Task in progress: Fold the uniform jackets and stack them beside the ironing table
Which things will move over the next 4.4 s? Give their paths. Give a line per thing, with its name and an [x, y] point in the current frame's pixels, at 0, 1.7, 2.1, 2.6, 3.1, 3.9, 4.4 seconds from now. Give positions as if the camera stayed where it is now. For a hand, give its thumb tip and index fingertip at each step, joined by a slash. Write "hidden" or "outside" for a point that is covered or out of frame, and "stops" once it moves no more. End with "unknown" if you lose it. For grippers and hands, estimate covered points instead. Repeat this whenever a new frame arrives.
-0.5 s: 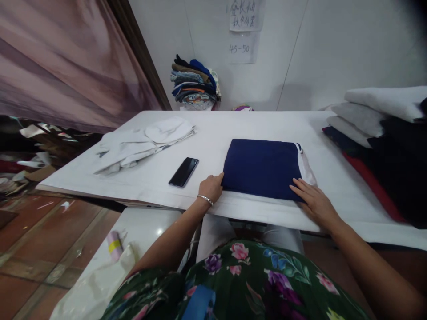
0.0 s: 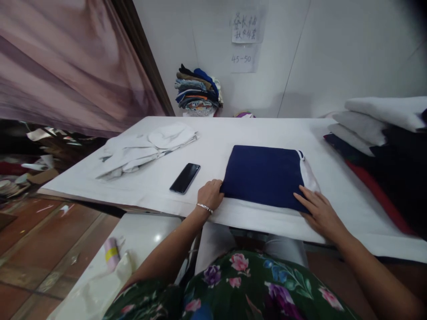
navy blue uniform jacket with white trim: [267, 177] [261, 178] [262, 175] [267, 141] [276, 175] [270, 184] [271, 181]
left hand: [222, 192]/[223, 184] [233, 156]/[234, 162] [240, 155]/[241, 161] [245, 126]/[240, 120] [243, 169]/[250, 170] [233, 172]/[232, 173] [241, 172]/[243, 173]
right hand: [303, 209]/[293, 193] [304, 171]/[298, 169] [299, 169]/[294, 171] [314, 148]/[312, 141] [313, 159]/[310, 160] [315, 177]/[307, 175] [322, 170]/[318, 152]

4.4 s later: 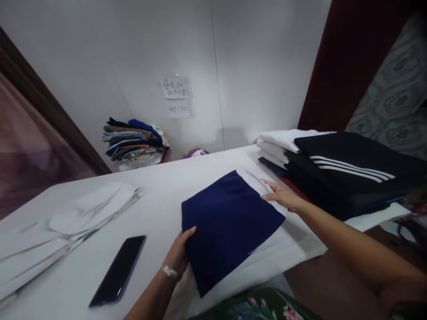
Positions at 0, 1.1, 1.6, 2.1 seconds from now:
navy blue uniform jacket with white trim: [230, 225] [307, 108] [300, 130] [298, 130]
left hand: [200, 225]/[202, 224] [282, 109]/[276, 111] [290, 118]/[283, 123] [297, 136]/[281, 131]
right hand: [264, 197]/[258, 180] [343, 92]/[350, 79] [309, 122]/[311, 125] [298, 122]/[296, 124]

